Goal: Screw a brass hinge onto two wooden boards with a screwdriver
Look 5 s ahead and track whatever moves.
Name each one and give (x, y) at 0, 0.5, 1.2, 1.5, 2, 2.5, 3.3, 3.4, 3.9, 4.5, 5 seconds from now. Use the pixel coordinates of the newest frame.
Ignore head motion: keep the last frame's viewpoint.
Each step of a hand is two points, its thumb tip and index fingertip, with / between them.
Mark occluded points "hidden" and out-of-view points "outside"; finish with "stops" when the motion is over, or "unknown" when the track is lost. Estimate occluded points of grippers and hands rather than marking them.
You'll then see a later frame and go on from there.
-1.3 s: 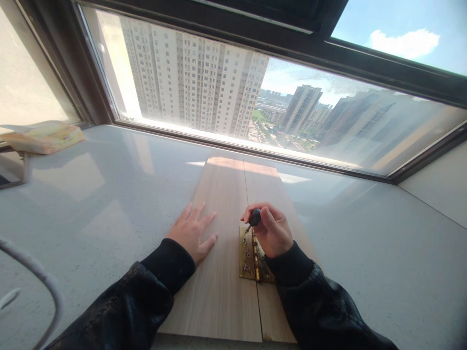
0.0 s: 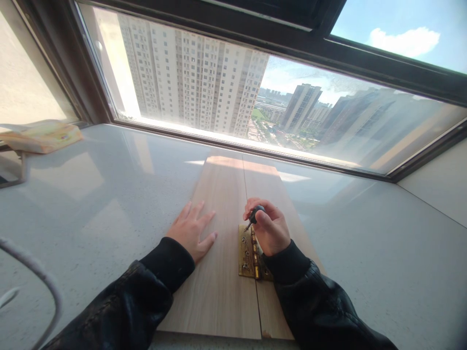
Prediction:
short black-handled screwdriver: (255, 215) (255, 212) (254, 217) (260, 216) (257, 217) (257, 216) (256, 216) (255, 218) (261, 213) (248, 229) (246, 227)
right hand: (257, 212)/(253, 211) (266, 203)/(253, 205) (264, 210)/(249, 216) (274, 200)/(252, 211) (270, 203)/(249, 211) (264, 209)/(249, 209) (270, 214)/(248, 217) (262, 219)/(246, 218) (276, 204)/(249, 211) (244, 222)/(252, 233) (247, 226)/(248, 227)

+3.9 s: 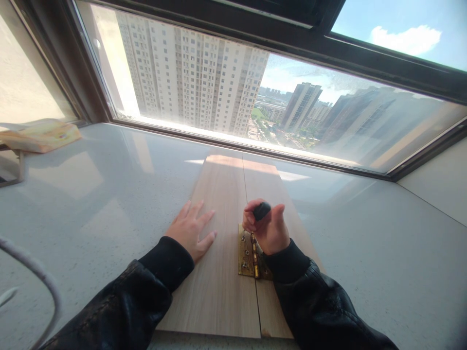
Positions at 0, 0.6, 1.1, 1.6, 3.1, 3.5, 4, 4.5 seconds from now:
short black-handled screwdriver: (260, 212) (248, 228) (246, 226) (258, 224) (264, 212) (255, 221) (249, 223) (251, 217)
right hand: (276, 203)/(248, 210) (243, 221)/(252, 232) (246, 225)/(247, 226) (256, 228)/(255, 227) (272, 201)/(259, 206) (261, 208)/(251, 223) (253, 206)/(243, 218) (243, 216)/(253, 216)

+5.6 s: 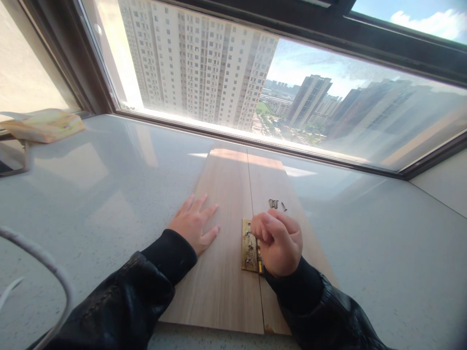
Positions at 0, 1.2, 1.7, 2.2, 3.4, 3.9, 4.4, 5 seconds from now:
short black-handled screwdriver: (256, 230) (256, 213) (256, 218) (254, 213) (250, 213) (259, 218) (256, 223) (255, 214)
right hand: (262, 214)/(268, 240) (255, 199)/(254, 206) (248, 199)/(254, 212) (254, 199)/(251, 202) (243, 208)/(238, 209) (258, 202)/(257, 203) (244, 194)/(251, 215) (251, 193)/(248, 200)

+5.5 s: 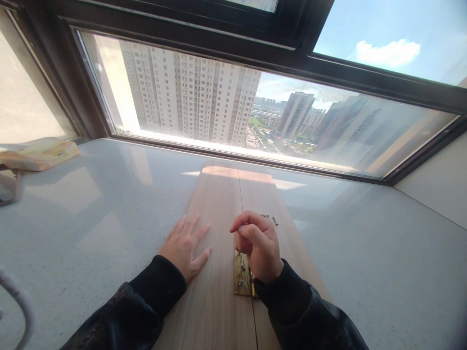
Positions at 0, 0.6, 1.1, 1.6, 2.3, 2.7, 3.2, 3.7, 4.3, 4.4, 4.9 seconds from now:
short black-handled screwdriver: (242, 240) (244, 235) (241, 239) (243, 243) (245, 233) (246, 242) (250, 239) (253, 237) (252, 239) (253, 238) (252, 234)
left hand: (207, 247)/(208, 226) (207, 247)/(209, 226) (208, 247)/(209, 226) (208, 247)/(209, 226) (208, 246)/(209, 225) (208, 247)/(208, 225) (207, 246)/(209, 225) (207, 247)/(208, 226) (210, 241)/(215, 221) (218, 239)/(225, 218) (253, 231)/(263, 225)
right hand: (239, 230)/(234, 232) (239, 213)/(236, 223) (233, 221)/(231, 230) (240, 218)/(240, 227) (243, 210)/(243, 226) (231, 218)/(241, 242) (233, 221)/(232, 227) (246, 232)/(256, 241) (247, 239)/(250, 241) (247, 242)/(250, 241) (249, 250)/(248, 238)

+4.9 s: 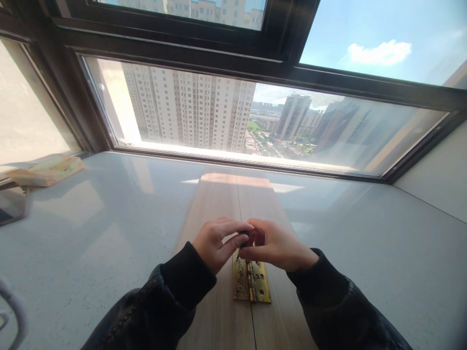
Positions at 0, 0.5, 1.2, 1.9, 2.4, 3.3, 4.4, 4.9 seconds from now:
short black-handled screwdriver: (245, 239) (237, 236) (248, 244) (239, 235) (246, 237) (240, 230) (245, 232) (245, 233)
left hand: (246, 236)/(255, 230) (245, 236)/(238, 231) (248, 245)/(264, 237) (250, 239)/(248, 230) (255, 241)/(251, 234) (245, 231)/(244, 223) (248, 237)/(246, 228) (248, 239)/(254, 226)
right hand: (242, 254)/(243, 244) (300, 229)/(302, 235) (297, 229)/(299, 236) stops

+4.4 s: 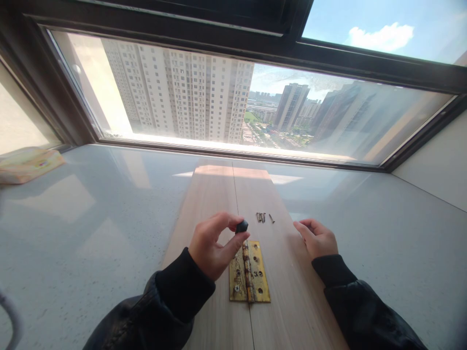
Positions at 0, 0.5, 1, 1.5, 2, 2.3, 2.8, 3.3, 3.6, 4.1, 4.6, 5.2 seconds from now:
short black-handled screwdriver: (242, 228) (241, 230) (246, 235) (239, 230) (243, 235) (239, 233) (241, 234) (241, 232) (237, 230) (244, 237) (239, 239) (236, 232)
left hand: (245, 234)/(243, 224) (245, 237)/(252, 222) (248, 243)/(258, 227) (247, 240)/(244, 225) (244, 242)/(257, 226) (247, 240)/(246, 223) (243, 241)/(249, 225) (241, 237)/(250, 220) (243, 240)/(241, 220) (245, 243)/(257, 225) (245, 248)/(253, 225) (245, 241)/(245, 223)
right hand: (295, 222)/(298, 229) (295, 222)/(297, 229) (296, 222)/(298, 230) (296, 223)/(297, 229) (295, 222)/(297, 230) (295, 222)/(297, 230) (295, 222)/(298, 230) (295, 222)/(298, 230) (296, 222)/(298, 230) (267, 276)/(260, 229) (263, 295)/(255, 238) (262, 285)/(256, 238)

